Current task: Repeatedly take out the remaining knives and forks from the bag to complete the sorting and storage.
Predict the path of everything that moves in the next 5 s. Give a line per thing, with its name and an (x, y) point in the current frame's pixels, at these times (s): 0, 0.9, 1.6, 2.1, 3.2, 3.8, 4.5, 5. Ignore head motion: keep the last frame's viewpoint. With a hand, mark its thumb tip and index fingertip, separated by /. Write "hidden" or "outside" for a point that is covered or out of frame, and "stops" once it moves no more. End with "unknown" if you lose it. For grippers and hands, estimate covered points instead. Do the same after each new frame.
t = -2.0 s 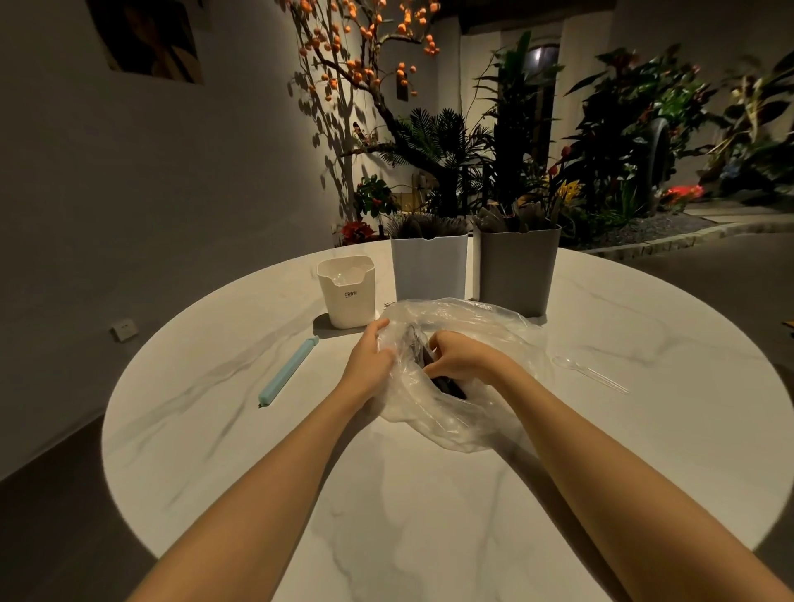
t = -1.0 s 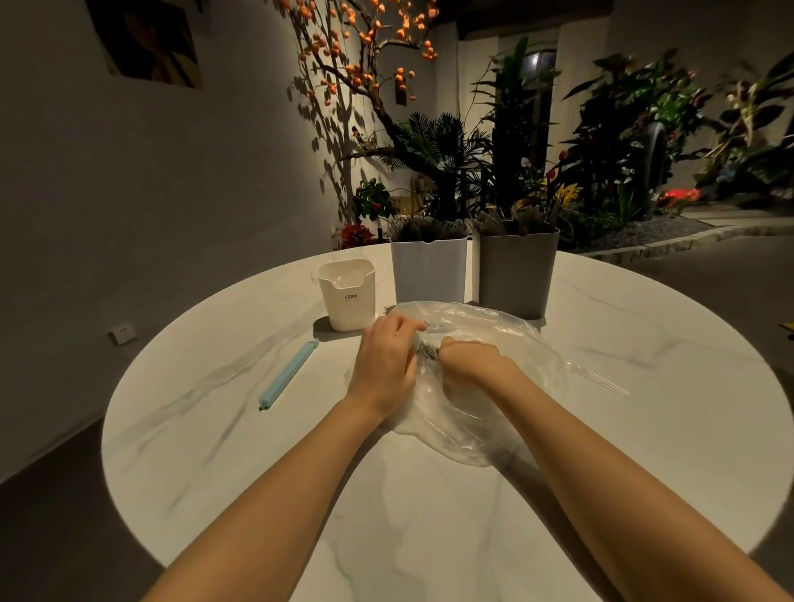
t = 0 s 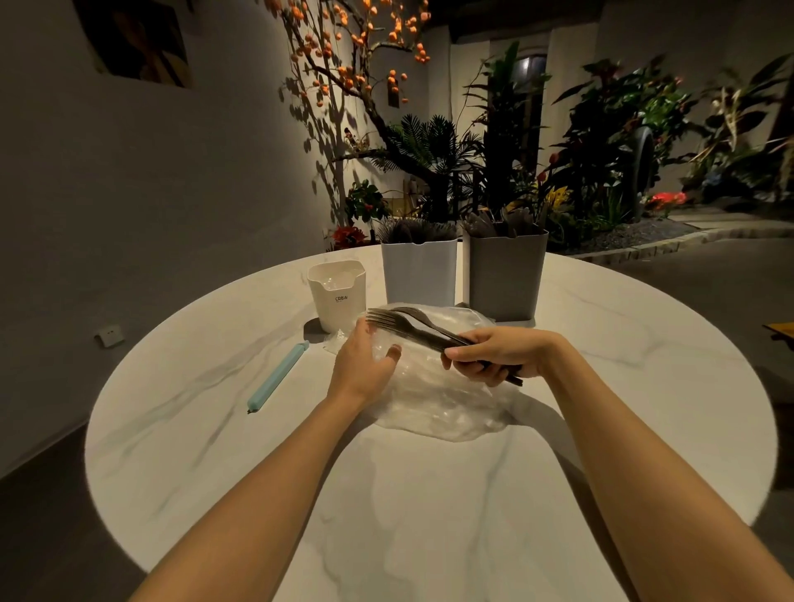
clear plastic bag: (434, 379) (451, 387) stops
bunch of dark plastic forks: (437, 340) (419, 322) (436, 306) (413, 316) (406, 335) (387, 325) (387, 331) (375, 324)
bunch of dark plastic knives: (434, 345) (407, 332) (387, 342) (385, 340) (384, 347) (382, 348) (376, 352) (376, 342)
left hand: (396, 342)/(377, 320) (397, 309)/(415, 316) (366, 309)/(385, 319) (390, 297)/(399, 320) (381, 312)/(398, 314) (375, 311)/(394, 319) (364, 315)/(387, 314) (365, 308)/(384, 311)
right hand: (445, 356)/(448, 370) (421, 331)/(411, 331) (427, 317)/(418, 323) (413, 331)/(409, 346) (418, 316)/(415, 338) (414, 316)/(414, 333) (401, 323)/(415, 349) (390, 323)/(390, 334)

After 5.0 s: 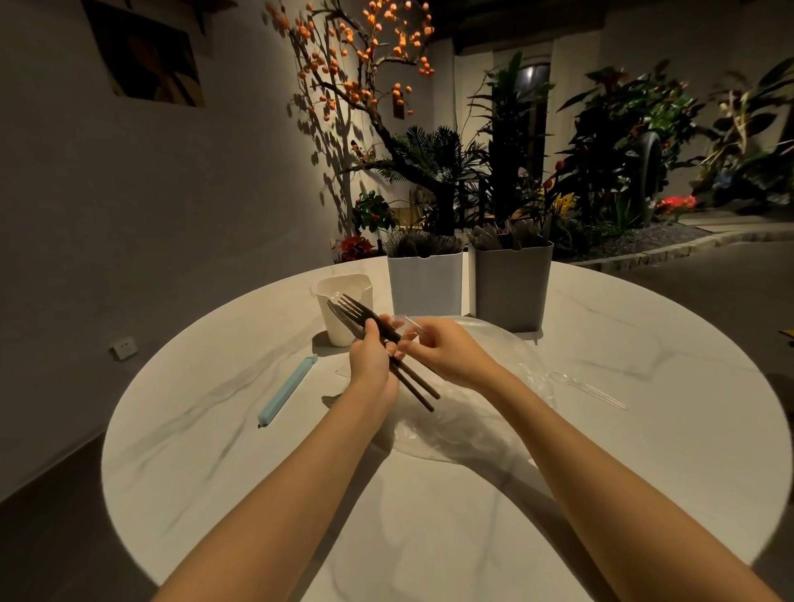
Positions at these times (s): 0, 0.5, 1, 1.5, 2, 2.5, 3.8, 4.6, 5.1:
bunch of dark plastic forks: (382, 338) (400, 329) (419, 331) (435, 321) (456, 318) (458, 298) (471, 276) (469, 277) (462, 277)
bunch of dark plastic knives: (383, 356) (415, 343) (424, 333) (447, 325) (476, 271) (514, 222) (511, 237) (504, 233) hidden
clear plastic spoons: (413, 326) (410, 286) (424, 268) (450, 259) (494, 238) (530, 200) (510, 227) (498, 214) (507, 218)
left hand: (372, 322)/(391, 325) (393, 306)/(408, 307) (416, 302)/(437, 306) (434, 292)/(451, 305) (458, 273)/(472, 298) (454, 259)/(465, 273) (474, 245)/(473, 254) (472, 245)/(463, 252) (462, 247)/(472, 257)
right hand: (397, 337)/(397, 348) (389, 296)/(394, 295) (409, 286)/(420, 292) (436, 276)/(440, 286) (471, 246)/(475, 261) (515, 204)/(511, 215) (499, 237)/(516, 241) (493, 222)/(492, 228) (510, 219)/(502, 235)

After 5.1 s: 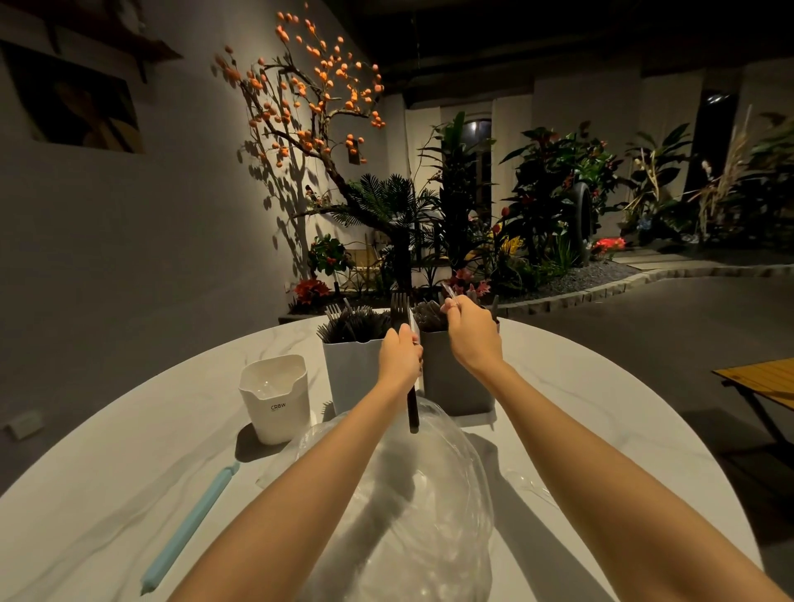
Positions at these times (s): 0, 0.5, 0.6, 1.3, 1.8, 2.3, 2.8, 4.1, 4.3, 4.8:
bunch of dark plastic forks: (406, 361) (376, 348) (366, 349) (333, 303) (326, 289) (358, 315) hidden hidden hidden hidden
clear plastic spoons: (450, 295) (402, 308) (399, 308) (389, 325) (398, 324) (399, 326) (397, 326) (333, 383) (320, 395) (305, 396)
left hand: (404, 328)/(415, 340) (380, 315)/(395, 332) (366, 312)/(382, 330) (313, 280)/(333, 293) (331, 279)/(348, 294) (369, 305)/(363, 283) (361, 333)/(365, 305) (299, 348)/(312, 353) (313, 373)/(325, 374) (312, 373)/(324, 373)
right hand: (453, 298)/(447, 311) (401, 318)/(390, 337) (396, 321)/(383, 337) (361, 345)/(368, 327) (386, 327)/(382, 327) (386, 323)/(379, 332) (387, 324)/(382, 336) (364, 345)/(356, 366) (351, 324)/(337, 338) (317, 381)/(314, 368)

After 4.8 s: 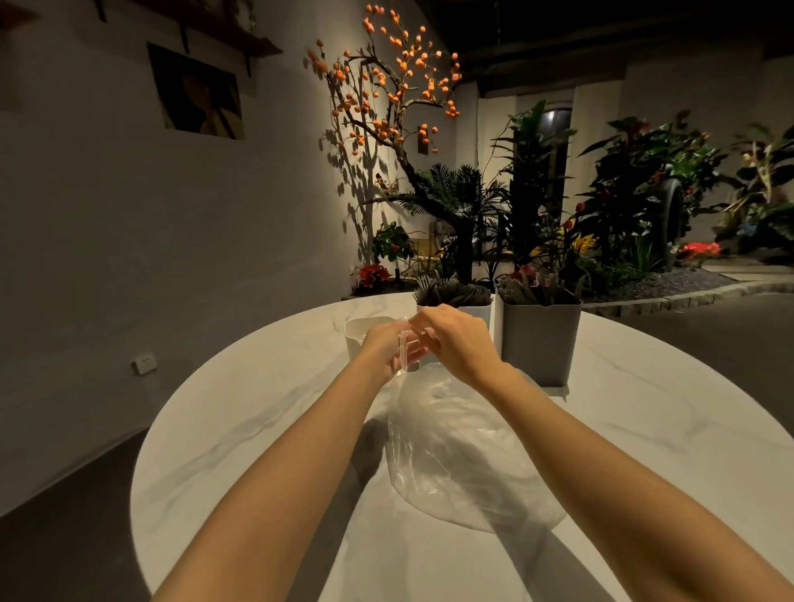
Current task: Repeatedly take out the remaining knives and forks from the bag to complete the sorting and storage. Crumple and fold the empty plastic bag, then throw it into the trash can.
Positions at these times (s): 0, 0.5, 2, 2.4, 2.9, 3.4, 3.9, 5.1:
clear plastic bag: (474, 447) (474, 447) (474, 447) (474, 447) (474, 447) (474, 447) (469, 438) (468, 431)
clear plastic spoons: (403, 348) (388, 339) (377, 330) (376, 330) hidden hidden hidden hidden
left hand: (411, 328)/(419, 330) (383, 317)/(396, 318) (362, 326)/(377, 317) (370, 324)/(384, 319) (395, 334)/(407, 330) (433, 367)/(435, 358) (411, 415)/(396, 409) (414, 381)/(405, 366)
right hand: (416, 334)/(416, 323) (421, 331)/(401, 329) (413, 340)/(402, 344) (416, 340)/(404, 344) (427, 336)/(416, 332) (446, 363)/(444, 361) (452, 421)/(449, 397) (521, 360)/(483, 355)

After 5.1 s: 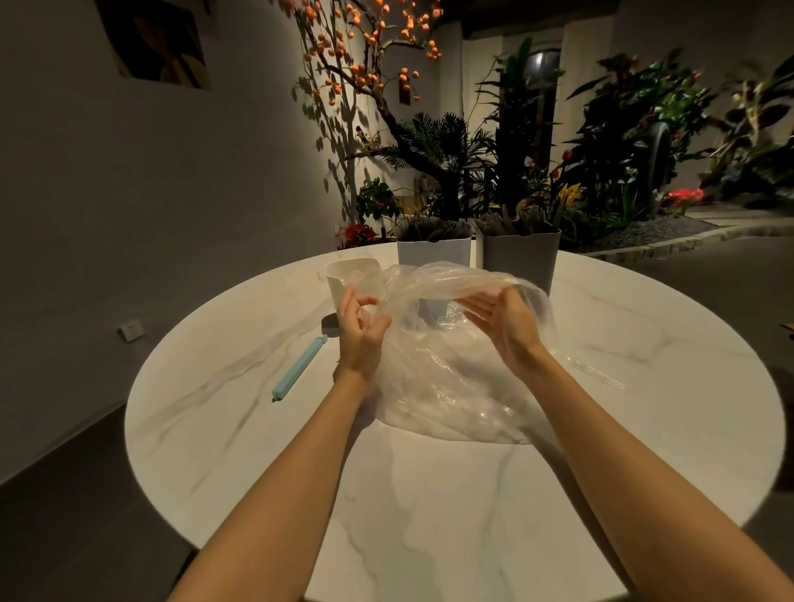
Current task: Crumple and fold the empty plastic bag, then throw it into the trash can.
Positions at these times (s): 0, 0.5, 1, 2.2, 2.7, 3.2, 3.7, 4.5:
clear plastic bag: (449, 354) (458, 362) (470, 363) (480, 334) (480, 340) (478, 343) (477, 345) (471, 341)
left hand: (395, 308)/(386, 295) (420, 318)/(360, 310) (416, 368)/(420, 347) (428, 331)/(425, 332) (409, 371)/(426, 349) (410, 352)/(380, 301) (460, 375)/(444, 381) (462, 413)/(438, 363)
right hand: (499, 285)/(463, 283) (495, 331)/(473, 317) (484, 358)/(484, 334) (440, 383)/(460, 349) (441, 374)/(452, 359) (462, 377)/(452, 361) (466, 398)/(451, 361) (484, 395)/(466, 355)

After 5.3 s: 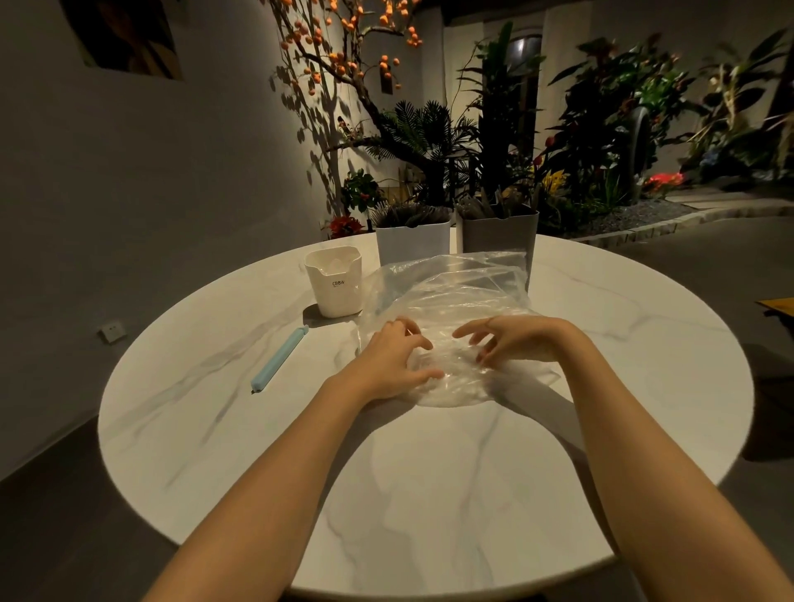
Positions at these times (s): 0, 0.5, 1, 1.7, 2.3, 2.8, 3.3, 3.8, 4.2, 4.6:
small bunch of clear plastic spoons: hidden hidden hidden hidden (434, 326) (411, 309) (415, 310) (393, 308) (400, 309) (393, 308)
left hand: (443, 372)/(432, 349) (457, 376)/(435, 351) (460, 365)/(443, 349) (457, 359)/(445, 350) (439, 344)/(431, 339) (421, 307)/(425, 318) (419, 289)/(440, 300) (392, 290)/(415, 294) (396, 294)/(417, 288) (380, 295)/(392, 288)
right hand: (481, 366)/(452, 338) (484, 346)/(469, 334) (489, 343)/(464, 344) (478, 345)/(470, 345) (476, 370)/(459, 370) (450, 346)/(436, 343) (434, 293)/(426, 280) (417, 343)/(411, 346) (419, 323)/(418, 336) (436, 310)/(431, 318)

